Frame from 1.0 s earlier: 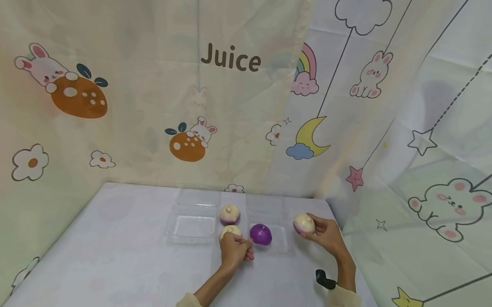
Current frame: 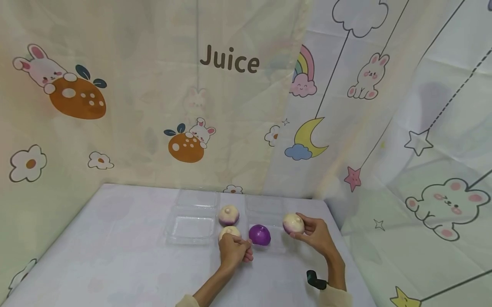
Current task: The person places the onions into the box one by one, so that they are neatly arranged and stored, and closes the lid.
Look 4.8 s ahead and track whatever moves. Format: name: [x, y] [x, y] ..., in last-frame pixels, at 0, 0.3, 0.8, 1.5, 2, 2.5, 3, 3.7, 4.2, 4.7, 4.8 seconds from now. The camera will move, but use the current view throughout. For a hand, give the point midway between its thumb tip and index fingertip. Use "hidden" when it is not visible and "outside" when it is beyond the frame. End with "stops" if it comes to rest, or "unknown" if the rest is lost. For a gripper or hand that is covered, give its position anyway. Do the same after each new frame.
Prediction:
cream and purple onion: [293, 224] [292, 224] [290, 225] [287, 227] [286, 228] [284, 229] stops
right hand: [296, 225] [295, 225] [292, 226] [290, 228] [288, 229] [286, 230] [285, 230] [284, 232] stops

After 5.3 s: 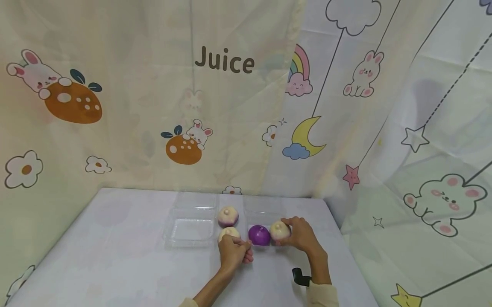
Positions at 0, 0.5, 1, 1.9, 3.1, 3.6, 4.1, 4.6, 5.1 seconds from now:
right hand: [281, 234] [281, 234] [280, 235] [280, 235] [288, 213] [292, 209] [293, 208] [289, 208] [291, 205]

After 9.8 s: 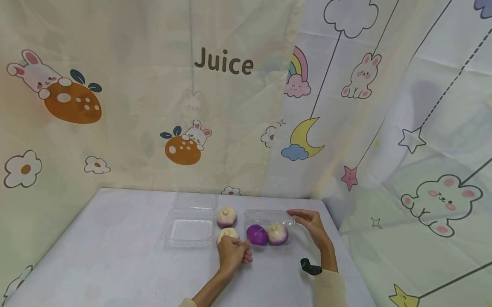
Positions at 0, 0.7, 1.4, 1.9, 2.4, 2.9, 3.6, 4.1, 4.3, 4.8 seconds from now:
right hand: [293, 215] [293, 218] [292, 221] [291, 222] [290, 222] [290, 223] [292, 221] [296, 238] [296, 243] [293, 246]

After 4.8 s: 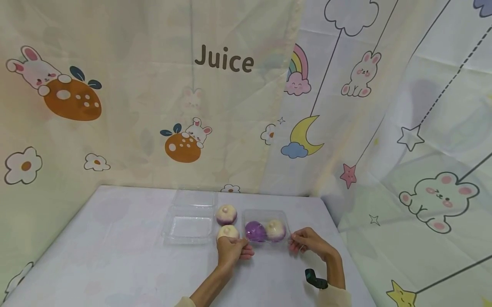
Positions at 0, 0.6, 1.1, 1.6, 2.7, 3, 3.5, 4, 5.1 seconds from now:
left hand: [249, 243] [250, 242] [251, 241] [252, 238] [254, 237] [250, 241] [227, 225] [186, 214] [161, 227]
right hand: [292, 243] [293, 244] [294, 243] [295, 240] [295, 238] [295, 238] [296, 237] [304, 233] [303, 217]

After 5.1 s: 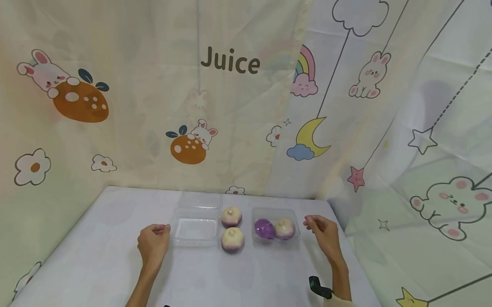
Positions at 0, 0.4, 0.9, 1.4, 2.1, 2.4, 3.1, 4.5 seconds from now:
right hand: [309, 220] [301, 220] [298, 218] [291, 220] [280, 220] [275, 219] [261, 221] [245, 232]

